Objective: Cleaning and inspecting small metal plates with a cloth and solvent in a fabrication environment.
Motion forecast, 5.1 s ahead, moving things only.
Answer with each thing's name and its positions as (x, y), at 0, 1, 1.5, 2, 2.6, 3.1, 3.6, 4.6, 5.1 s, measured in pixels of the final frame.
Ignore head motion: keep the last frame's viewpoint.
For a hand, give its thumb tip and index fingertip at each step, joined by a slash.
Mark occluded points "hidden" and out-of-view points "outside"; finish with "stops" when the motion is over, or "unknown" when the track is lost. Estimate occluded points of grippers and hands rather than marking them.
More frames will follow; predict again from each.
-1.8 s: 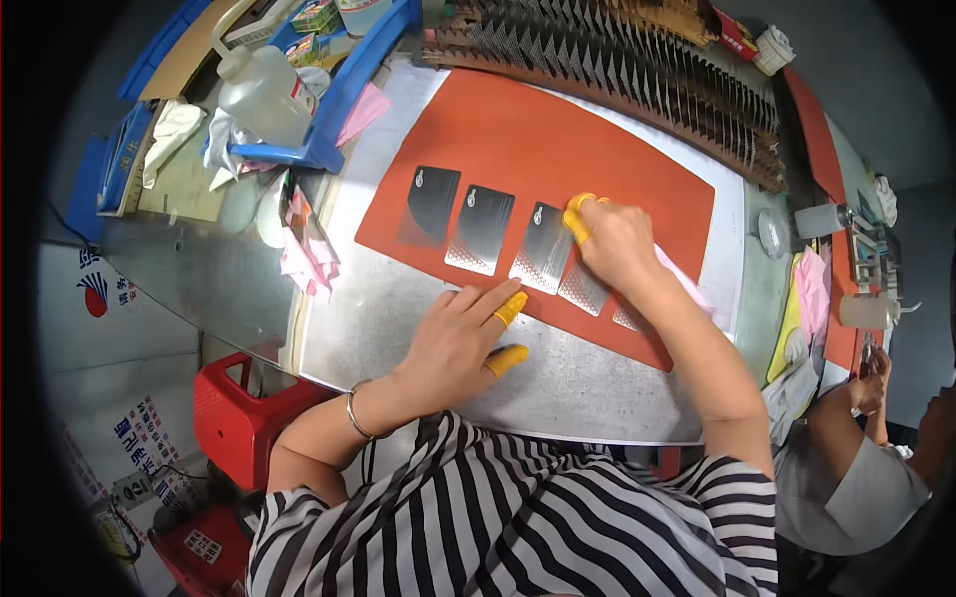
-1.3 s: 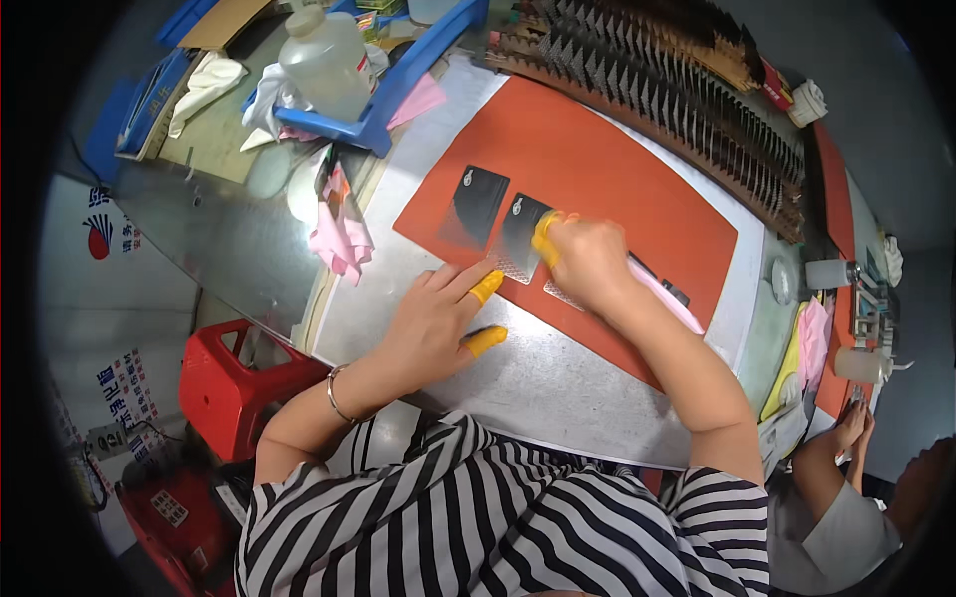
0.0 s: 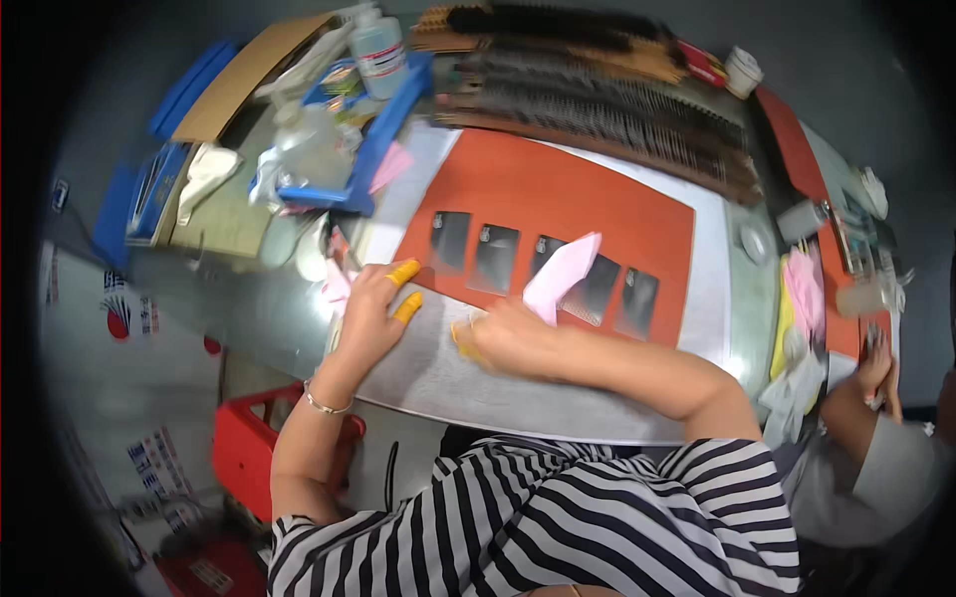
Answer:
small metal plate: (494, 257) (494, 257) (494, 257) (494, 257) (494, 257) (488, 279) (489, 268) stops
small metal plate: (545, 257) (545, 257) (545, 272) (544, 288) (552, 278) (540, 279) stops
small metal plate: (593, 288) (593, 288) (587, 307) (592, 289) stops
pink wiping cloth: (556, 276) (724, 419) (722, 421) (722, 419) (718, 420) (721, 423) (718, 424) (705, 385) (698, 378)
left hand: (424, 306)/(418, 266) (621, 333)/(650, 259) (581, 330)/(615, 272) (543, 326)/(583, 248) (539, 315)/(571, 244) (480, 315)/(516, 226) (455, 310)/(488, 221) (407, 266)/(411, 213) (389, 252)/(404, 222)
right hand: (478, 338)/(479, 329) (689, 371)/(689, 369) (688, 378)/(688, 373) (690, 381)/(690, 374) (693, 380)/(693, 372) (695, 381)/(695, 375) (697, 379)/(696, 373) (698, 347)/(699, 340) (688, 349)/(689, 343)

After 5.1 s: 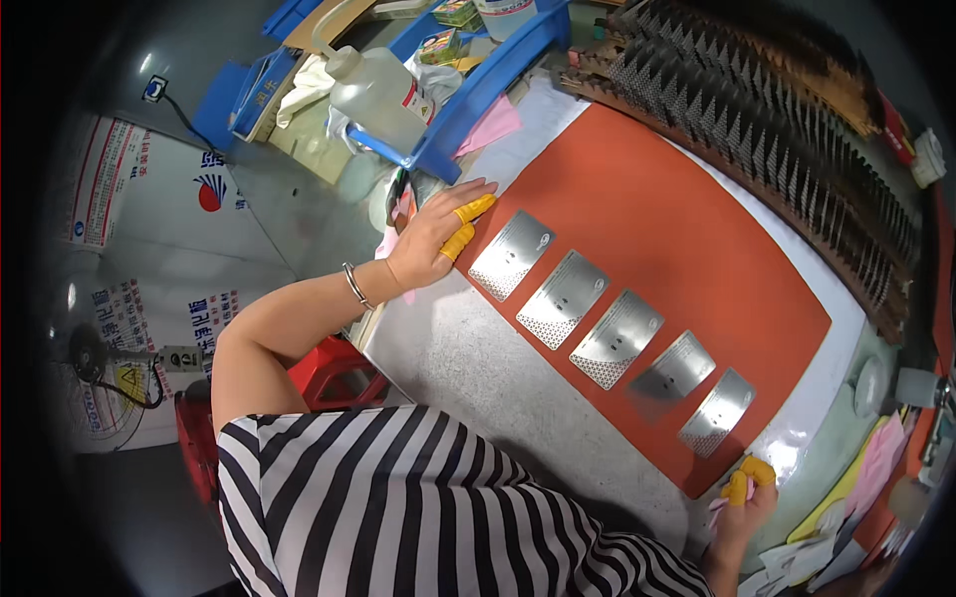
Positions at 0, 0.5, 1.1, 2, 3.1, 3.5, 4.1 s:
pink wiping cloth: (723, 507) (719, 509) (715, 512) (716, 506) (773, 543) (867, 514) hidden
left hand: (468, 228)/(494, 200) (456, 227)/(495, 200) (455, 223)/(492, 198) (453, 222)/(492, 197) (457, 208)/(484, 186) (452, 213)/(477, 187) (446, 212)/(471, 187)
right hand: (736, 473)/(741, 467) (727, 484)/(730, 478) (716, 490)/(724, 483) (716, 483)/(724, 473) (820, 490)/(826, 475) (945, 405)/(949, 395) (946, 386)/(949, 376)

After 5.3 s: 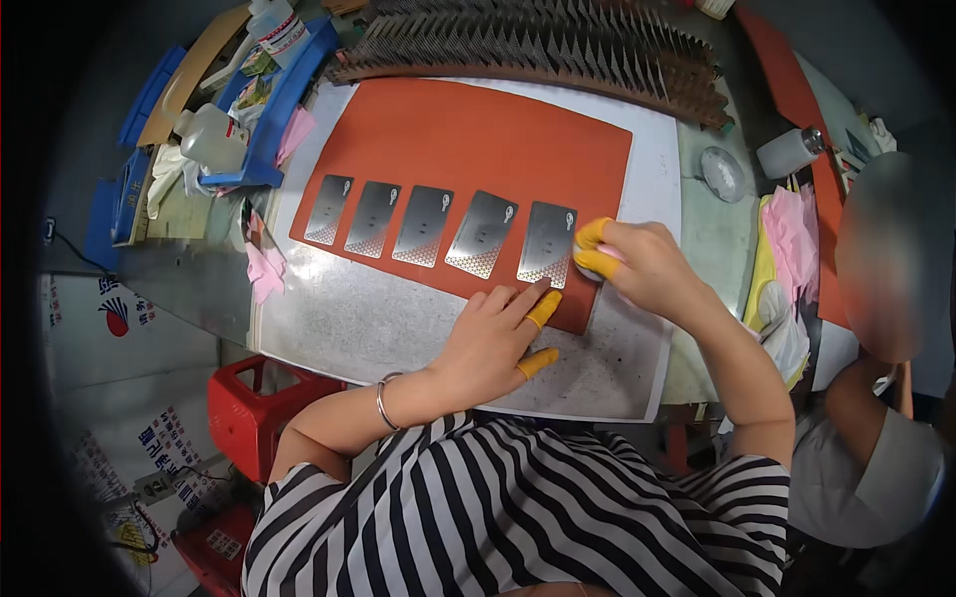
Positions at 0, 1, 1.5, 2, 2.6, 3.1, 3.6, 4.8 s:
pink wiping cloth: (600, 261) (665, 245) (651, 272) (609, 227) hidden hidden (531, 226) hidden
left hand: (547, 355)/(551, 300) (551, 363)/(552, 304) (488, 342)/(484, 286) (484, 348)/(483, 295) (424, 324)/(410, 272) (432, 327)/(415, 275) (379, 302)/(360, 257) (357, 240)/(351, 202)
right hand: (593, 251)/(597, 241) (563, 240)/(564, 231) (532, 257)/(542, 253) (510, 201)/(516, 198) (484, 211)/(486, 206) (442, 183)/(446, 176) (435, 251)/(443, 248) (823, 143)/(821, 136)

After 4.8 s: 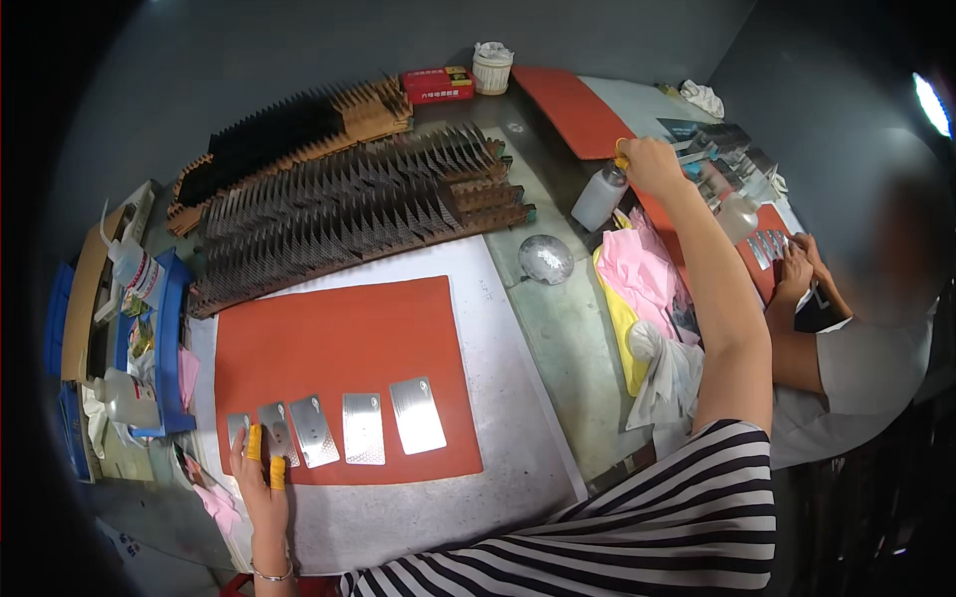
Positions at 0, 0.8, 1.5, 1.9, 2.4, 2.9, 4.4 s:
pink wiping cloth: hidden hidden hidden (320, 453) (287, 443) (307, 455) (256, 440)
left hand: (276, 461)/(255, 431) (273, 460)/(254, 429) (264, 484)/(233, 459) (317, 499)/(288, 468) (324, 506)/(294, 473) (324, 506)/(294, 474) (284, 508)/(250, 476)
right hand: (629, 162)/(624, 156) (579, 253)/(574, 245) (574, 256)/(577, 249) (291, 395)/(295, 386) (287, 421)/(285, 416) (311, 441)/(311, 431) (267, 393)/(265, 389)

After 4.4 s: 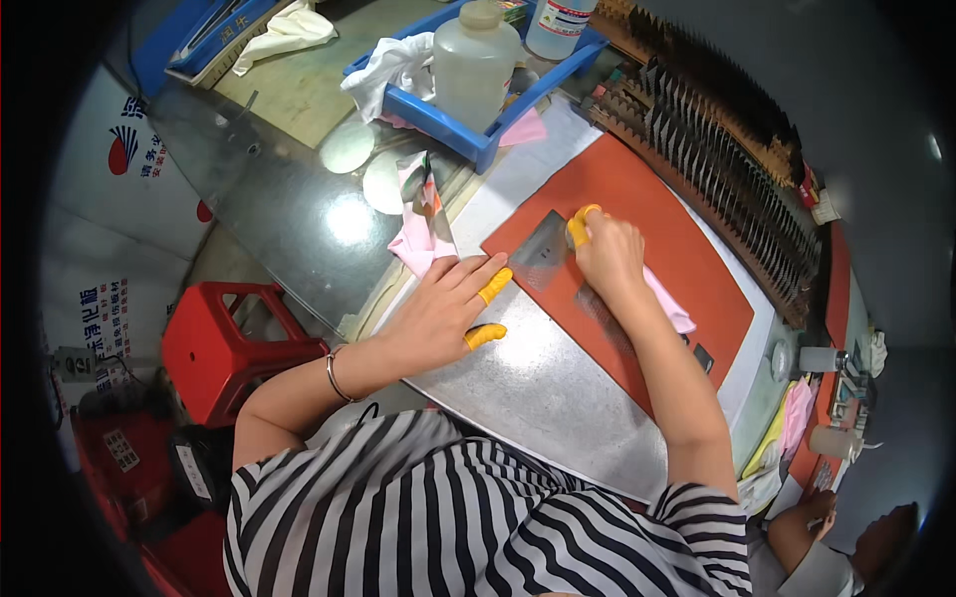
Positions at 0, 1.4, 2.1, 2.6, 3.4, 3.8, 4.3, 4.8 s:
red rubber mat: (627, 272) (614, 282) (648, 251) (660, 258) stops
pink wiping cloth: (666, 303) (780, 474) (780, 474) (755, 469) (781, 452) stops
white cloth with round pad: (762, 485) (762, 485) (743, 509) (736, 498) (693, 473) (640, 465) (603, 438) (624, 443)
left hand: (499, 335)/(500, 277) (484, 289)/(487, 207) (611, 309)/(621, 240) (742, 443)/(750, 442) (697, 443)/(715, 387) (649, 431)/(664, 422) (620, 396)/(616, 368) (578, 396)/(614, 323)
right hand: (586, 236)/(587, 231) (653, 435)/(693, 399) (771, 450)/(782, 443) (762, 471)/(777, 464) (700, 413)/(695, 386) (645, 453)/(662, 376) (638, 380)/(623, 326) (568, 334)/(555, 343)

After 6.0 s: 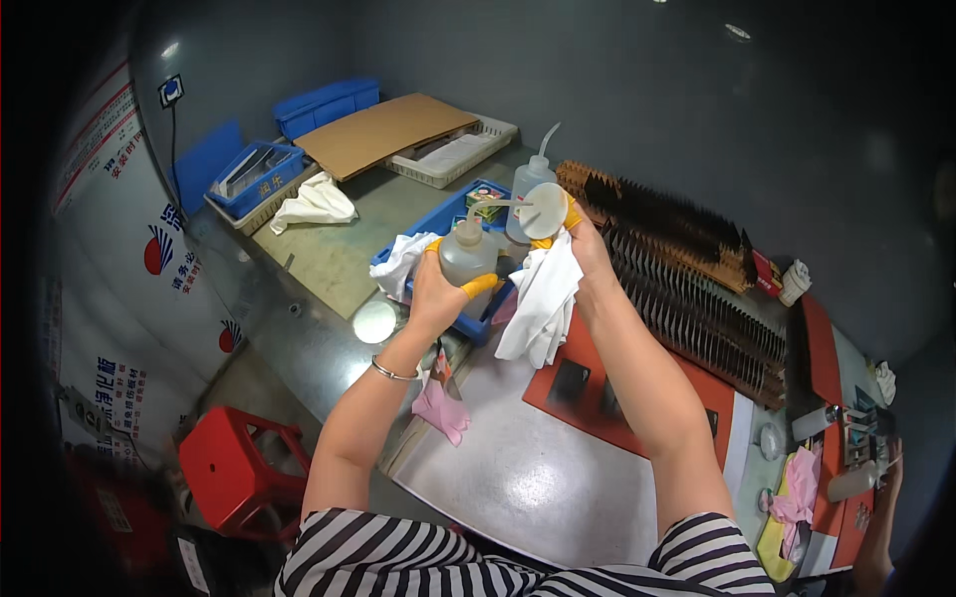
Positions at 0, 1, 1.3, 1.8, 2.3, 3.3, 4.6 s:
white cloth with round pad: (541, 284) (627, 410) (734, 580) (730, 586) (748, 572) (676, 464) (571, 441)
translucent squeeze bottle: (468, 258) (484, 275) stops
left hand: (490, 281)/(453, 245) (465, 275)/(423, 231) (705, 485)/(737, 460) (766, 521)/(773, 517) (749, 511)/(765, 497) (531, 406)/(533, 356) (526, 420)/(535, 360)
right hand: (556, 204)/(542, 189) (664, 324)/(646, 318) (769, 526)/(762, 515) (750, 540)/(758, 541) (757, 527)/(764, 520) (672, 405)/(680, 401) (553, 388)/(562, 381)

